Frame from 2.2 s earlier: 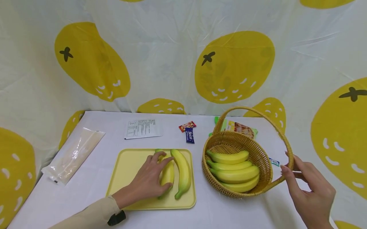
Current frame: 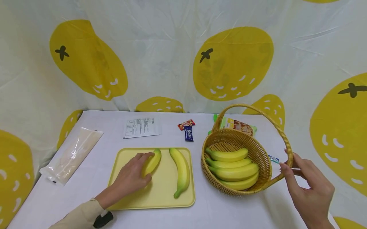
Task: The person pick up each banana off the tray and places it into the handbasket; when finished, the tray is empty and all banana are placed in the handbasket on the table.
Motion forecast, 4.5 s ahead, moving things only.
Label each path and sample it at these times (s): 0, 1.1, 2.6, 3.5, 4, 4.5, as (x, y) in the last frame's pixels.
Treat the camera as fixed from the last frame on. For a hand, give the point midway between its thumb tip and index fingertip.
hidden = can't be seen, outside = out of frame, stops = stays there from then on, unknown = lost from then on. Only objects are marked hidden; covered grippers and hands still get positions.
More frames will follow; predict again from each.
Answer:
yellow banana: (149, 167) (195, 159) (239, 160) (234, 159) stops
left hand: (154, 164) (202, 158) (248, 160) (243, 152) (220, 153) (202, 169)

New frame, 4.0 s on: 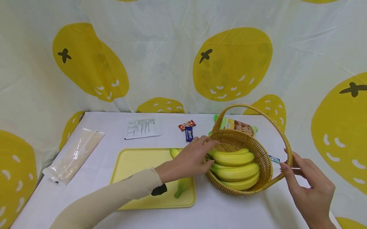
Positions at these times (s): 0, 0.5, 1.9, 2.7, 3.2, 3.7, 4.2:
yellow banana: (184, 182) (184, 182) (165, 171) (162, 166) (170, 166) (190, 159) (222, 157)
left hand: (220, 153) (202, 170) (167, 173) (164, 166) (173, 167) (192, 161) (223, 159)

